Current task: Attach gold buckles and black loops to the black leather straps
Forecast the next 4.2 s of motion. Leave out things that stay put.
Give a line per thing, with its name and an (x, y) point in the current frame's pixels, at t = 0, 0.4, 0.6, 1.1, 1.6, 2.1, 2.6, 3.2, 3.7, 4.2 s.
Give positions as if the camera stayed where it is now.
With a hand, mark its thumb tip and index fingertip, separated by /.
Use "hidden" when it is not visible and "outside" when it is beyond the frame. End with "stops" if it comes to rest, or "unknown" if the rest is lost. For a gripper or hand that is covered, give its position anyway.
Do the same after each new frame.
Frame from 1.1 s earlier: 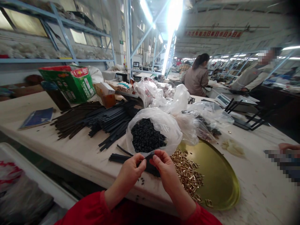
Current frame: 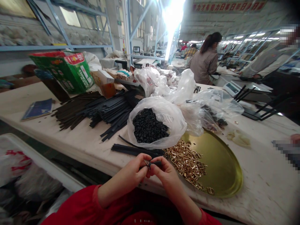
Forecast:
black leather strap with gold buckle: (149, 164) (146, 172) (145, 174) (150, 179) (153, 188) (152, 192) (151, 191) (151, 193) (149, 200) (150, 197)
small black loop: (157, 164) (153, 177) (151, 177) (148, 180) (150, 189) (150, 191) (149, 190) (149, 194) (146, 200) (147, 198)
left hand: (147, 169)/(152, 162) (150, 172)/(145, 171) (148, 175)/(147, 174) (149, 187)/(154, 178) (151, 190)/(151, 197) (150, 197)/(149, 211) (147, 198)/(148, 207) (148, 196)/(143, 207) (146, 203)/(142, 215) (148, 201)/(144, 214)
right hand: (154, 163)/(153, 163) (153, 174)/(151, 174) (153, 176)/(157, 178) (151, 176)/(153, 178) (154, 184)/(154, 190) (156, 189)/(153, 193) (153, 189)/(151, 189) (152, 193)/(148, 191) (151, 200)/(145, 192) (151, 200)/(145, 190)

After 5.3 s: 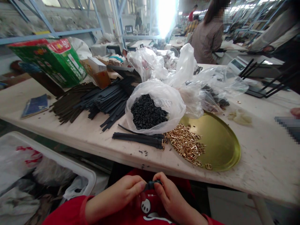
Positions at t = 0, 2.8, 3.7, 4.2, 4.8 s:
black leather strap with gold buckle: (150, 186) (128, 144) stops
black leather strap: hidden (134, 149) (126, 139) (127, 142) (141, 150)
small black loop: hidden hidden hidden (152, 125) (147, 147)
left hand: (147, 186)/(147, 197) (136, 167)/(139, 163) (133, 128)/(138, 130) (137, 131)/(140, 138) (142, 150)/(144, 157)
right hand: (155, 183)/(154, 187) (134, 167)/(137, 166) (155, 116)/(153, 116) (152, 123)/(154, 124) (151, 144)/(150, 141)

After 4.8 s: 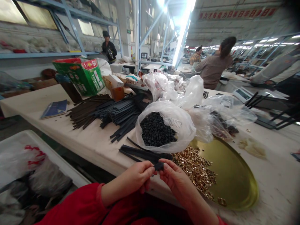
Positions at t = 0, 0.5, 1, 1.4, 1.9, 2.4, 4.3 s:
black leather strap: (152, 169) (154, 178) (154, 169) (157, 173) (164, 173) (159, 173) (144, 173)
small black loop: (159, 166) (156, 178) hidden hidden hidden hidden hidden
left hand: (155, 169)/(155, 177) (156, 179)/(159, 183) (155, 170)/(156, 176) (157, 174)/(157, 178) (164, 175)/(161, 181) (166, 175)/(164, 175) (144, 178)/(147, 178)
right hand: (164, 164)/(161, 160) (158, 176)/(159, 175) (182, 160)/(180, 161) (183, 155)/(179, 156) (169, 169)/(166, 162) (165, 167)/(164, 158) (155, 166)/(155, 170)

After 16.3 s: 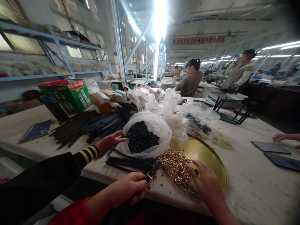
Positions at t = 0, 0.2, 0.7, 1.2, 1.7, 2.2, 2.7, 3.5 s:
black leather strap: (147, 179) (151, 188) (147, 193) (144, 201) (144, 203) (144, 204) (144, 204) (143, 197)
gold buckle: (150, 178) (153, 187) (148, 192) (145, 199) (145, 202) (145, 203) (147, 200) (148, 194)
left hand: (151, 183)/(147, 189) (155, 193)/(152, 198) (149, 196)/(150, 201) (145, 204)/(146, 206) (145, 207)/(145, 210) (144, 211)/(146, 211) (146, 212)/(148, 212) (141, 204)/(145, 194)
right hand: (189, 170)/(188, 165) (160, 188)/(160, 181) (150, 191)/(150, 192) (150, 192)/(150, 199) (148, 195)/(147, 203) (146, 200)/(148, 204) (150, 195)/(149, 204) (151, 192)/(150, 193)

